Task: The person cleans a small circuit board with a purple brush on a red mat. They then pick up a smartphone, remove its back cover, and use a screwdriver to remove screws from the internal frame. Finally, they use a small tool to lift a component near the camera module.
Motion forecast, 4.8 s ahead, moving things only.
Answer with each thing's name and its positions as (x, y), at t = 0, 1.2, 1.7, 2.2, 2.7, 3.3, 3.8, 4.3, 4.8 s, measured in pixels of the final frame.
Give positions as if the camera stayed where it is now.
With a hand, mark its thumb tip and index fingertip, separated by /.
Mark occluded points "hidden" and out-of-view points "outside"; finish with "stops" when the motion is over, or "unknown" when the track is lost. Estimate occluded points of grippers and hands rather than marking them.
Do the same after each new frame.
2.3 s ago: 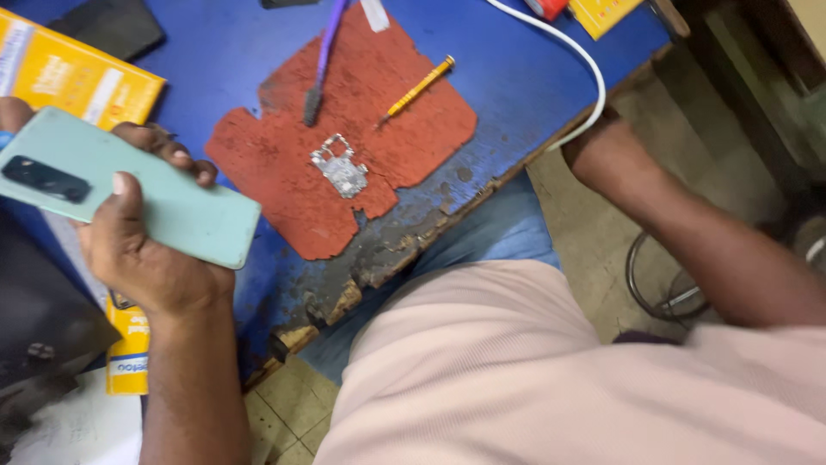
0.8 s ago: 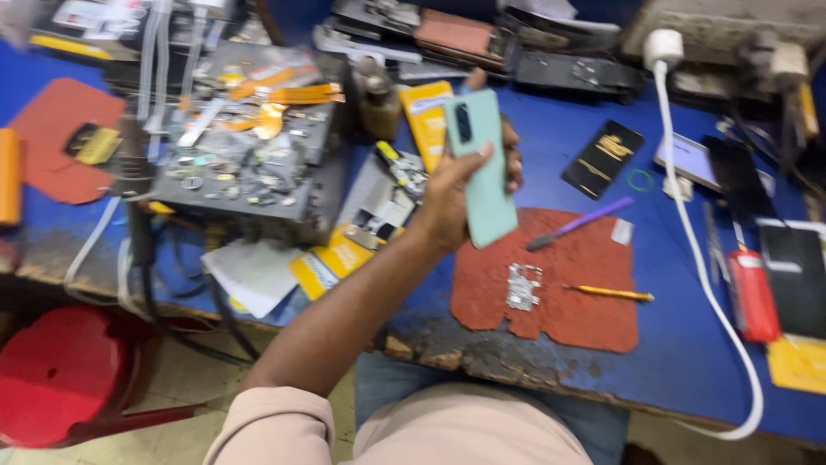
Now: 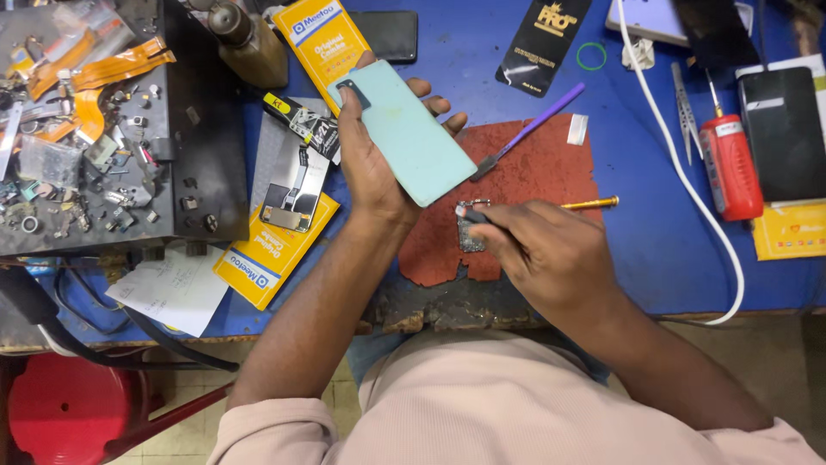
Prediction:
mint green smartphone: (403, 133) (397, 147) (418, 149) (450, 147) (453, 148) (444, 156) (444, 155) (444, 157) (503, 111)
phone back cover, mint outside and grey inside: (403, 133) (397, 147) (416, 149) hidden hidden hidden hidden hidden hidden
black charging cable: (475, 216) (473, 212) (502, 251) (534, 291) (534, 291) (534, 291) (534, 291) (534, 291) (550, 277)
camera lens cover: (354, 94) (343, 113) (396, 120) hidden hidden hidden hidden hidden hidden
left hand: (338, 93)/(375, 55) (340, 119)/(359, 69) (425, 125)/(372, 68) (429, 137)/(423, 105) (434, 140)/(426, 109) (426, 134)/(422, 110) (426, 135)/(423, 111) (427, 138)/(422, 112) (453, 147)/(443, 131)
right hand: (470, 231)/(479, 207) (461, 226)/(476, 216) (440, 216)/(432, 139) (474, 181)/(460, 146) (474, 170)/(461, 151) (469, 179)/(458, 153) (470, 179)/(458, 151) (471, 181)/(460, 155) (515, 126)/(513, 115)

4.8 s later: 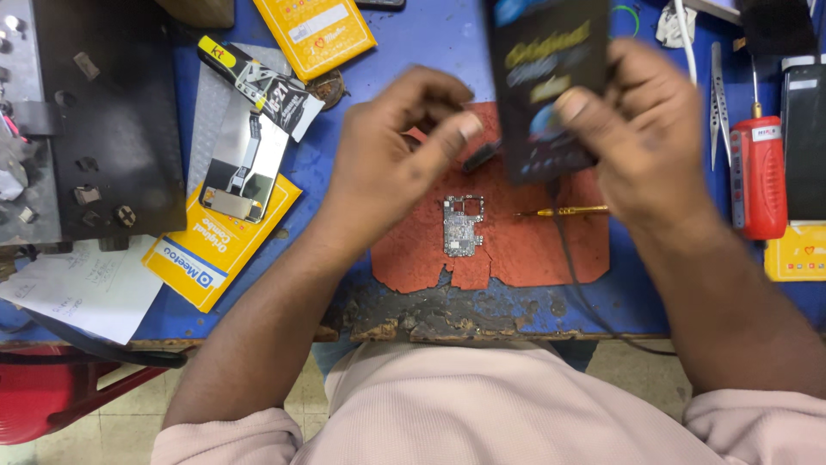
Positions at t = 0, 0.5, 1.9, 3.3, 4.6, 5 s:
mint green smartphone: (551, 75) (541, 106) (523, 169) (526, 177) (562, 113) (533, 139)
small circuit board: (463, 226) (461, 219) (424, 129) (405, 144) stops
yellow Meetoo screen box: (316, 23) (316, 23) (316, 23) (316, 23) (481, 225) (509, 212)
black charging cable: (581, 297) (614, 306) (676, 283) (676, 283) (685, 278) (665, 295)
left hand: (477, 120)/(465, 96) (454, 249)/(459, 164) (420, 77)/(422, 53) (479, 165)/(484, 134) (377, 242)/(451, 206) (412, 251)/(434, 194)
right hand: (565, 100)/(563, 81) (564, 127)/(547, 108) (545, 179)/(545, 154) (549, 185)/(533, 159) (602, 130)/(613, 98) (560, 159)/(550, 126)

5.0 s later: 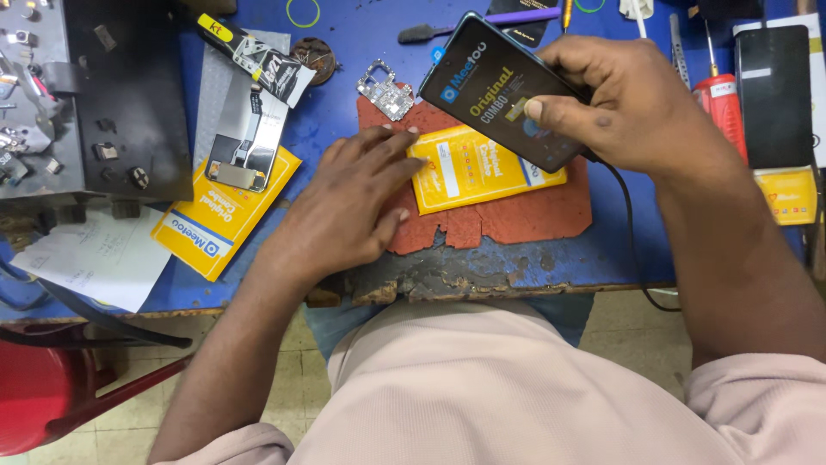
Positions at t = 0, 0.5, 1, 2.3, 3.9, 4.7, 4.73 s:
mint green smartphone: (506, 94) (502, 120) (479, 187) (482, 204) (485, 197) stops
phone back cover, mint outside and grey inside: hidden hidden (478, 186) (470, 112) stops
gold precision screwdriver: (567, 15) (567, 15) (567, 15) hidden hidden (588, 144) (580, 148)
yellow Meetoo screen box: (488, 165) (473, 192) stops
black charging cable: (631, 226) (621, 249) hidden (561, 173) stops
camera lens cover: hidden hidden (428, 201) hidden hidden (448, 104) (451, 107)
left hand: (399, 212)/(418, 155) (413, 233)/(410, 175) (408, 235)/(394, 146) (468, 230)/(465, 165) (436, 224)/(451, 196) (445, 125)/(443, 91) (450, 126)/(448, 92)
right hand: (531, 111)/(521, 82) (524, 135)/(521, 101) (482, 227)/(459, 188) (488, 118)/(493, 79) (575, 106)/(581, 85) (561, 170)/(610, 112) (554, 173)/(603, 113)

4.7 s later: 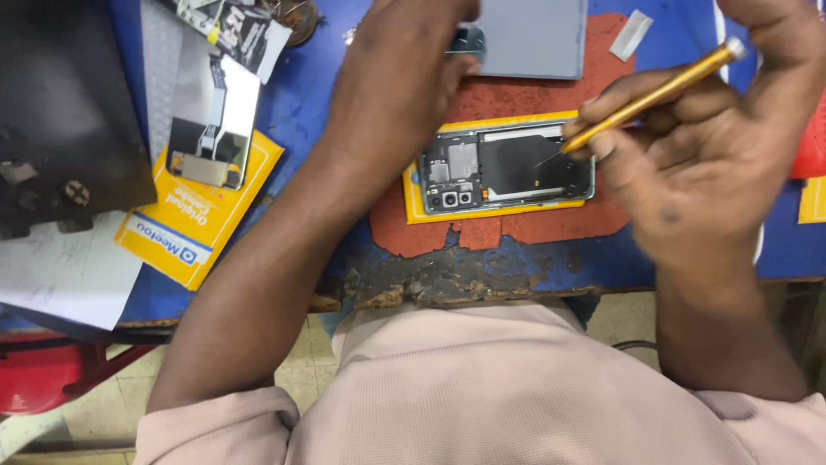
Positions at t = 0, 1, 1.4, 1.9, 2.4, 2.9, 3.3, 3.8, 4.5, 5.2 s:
gold precision screwdriver: (645, 102) (515, 197) (514, 197) (509, 216) (494, 197) hidden hidden hidden (502, 197) (580, 175)
camera lens cover: (465, 41) (448, 41) stops
left hand: (463, 64)/(460, 15) (429, 151)/(452, 123) (432, 146)/(454, 122) (431, 139)/(450, 123) (432, 143)/(451, 124) (435, 142)/(448, 125) (432, 142)/(451, 125) (454, 148)/(458, 133) (451, 153)/(459, 146) (472, 215)/(467, 187)
right hand: (603, 140)/(692, 53) (508, 201)/(531, 178) (506, 199)/(532, 179) (492, 227)/(480, 239) (514, 208)/(497, 208) (507, 212)/(489, 203) (528, 206)/(491, 187) (501, 199)/(487, 192) (537, 199)/(512, 176) (561, 172)/(595, 135)

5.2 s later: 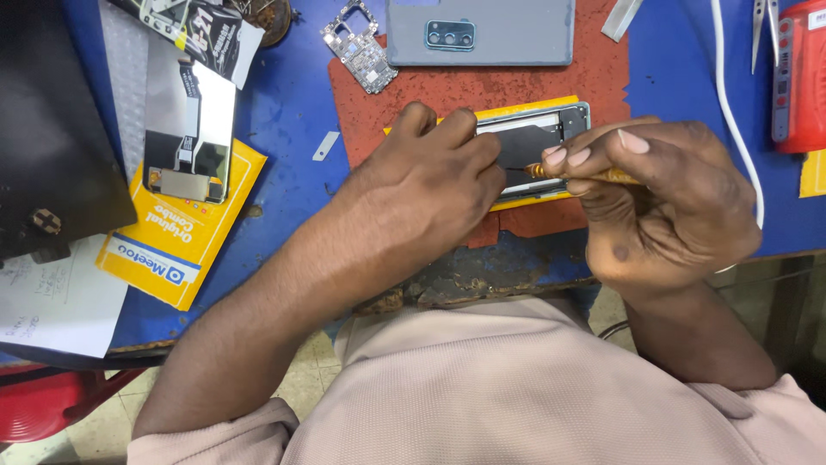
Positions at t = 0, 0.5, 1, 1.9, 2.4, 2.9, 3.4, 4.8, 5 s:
gold precision screwdriver: (594, 173) (587, 171) (585, 166) (502, 190) (503, 184) (503, 179) (504, 174) (639, 109) (644, 112)
left hand: (479, 217)/(471, 187) (472, 199)/(463, 173) (456, 176)/(457, 150) (429, 35)/(436, 11) (480, 35)/(505, 3) (461, 170)/(471, 156) (458, 172)/(471, 159) (482, 55)/(495, 43) (493, 40)/(518, 20)
right hand: (574, 171)/(617, 134) (565, 171)/(605, 128) (560, 164)/(594, 126) (494, 201)/(501, 203) (531, 185)/(492, 180) (524, 176)/(498, 173) (508, 172)/(504, 143) (628, 112)/(711, 69) (628, 115)/(715, 65)

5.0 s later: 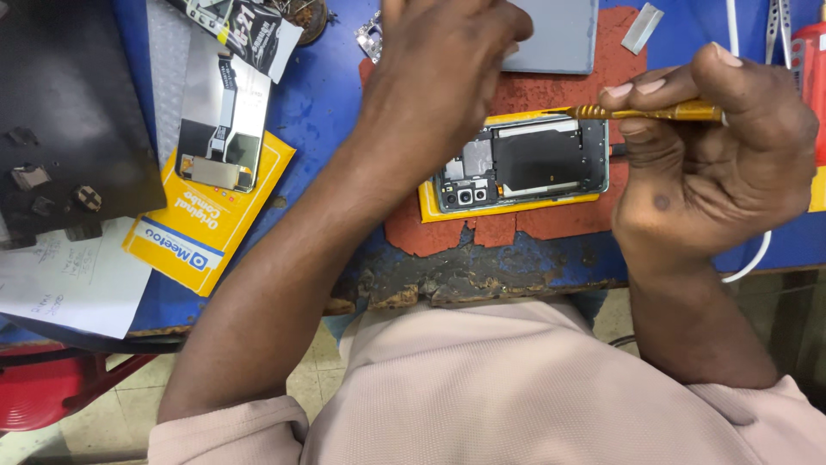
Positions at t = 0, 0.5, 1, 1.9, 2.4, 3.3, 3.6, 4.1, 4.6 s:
mint green smartphone: (521, 161) (521, 166) (523, 167) (524, 170) (522, 172) (524, 171) (522, 170) (516, 168) (532, 212)
gold precision screwdriver: (639, 112) (548, 119) (487, 130) (486, 126) (495, 127) (514, 122) (504, 122) (496, 133) (489, 142)
left hand: (498, 50)/(520, 32) (455, 143)/(458, 130) (456, 153)/(461, 126) (458, 155)/(462, 132) (457, 159)/(459, 133) (437, 169)/(434, 134) (440, 170)/(438, 132) (438, 169)/(439, 123) (434, 159)/(442, 128)
right hand: (624, 117)/(702, 67) (535, 109)/(554, 72) (525, 107)/(492, 100) (515, 99)/(493, 89) (500, 118)/(490, 79) (507, 112)/(507, 73) (497, 109)/(492, 73) (462, 151)/(449, 123) (498, 133)/(454, 124)

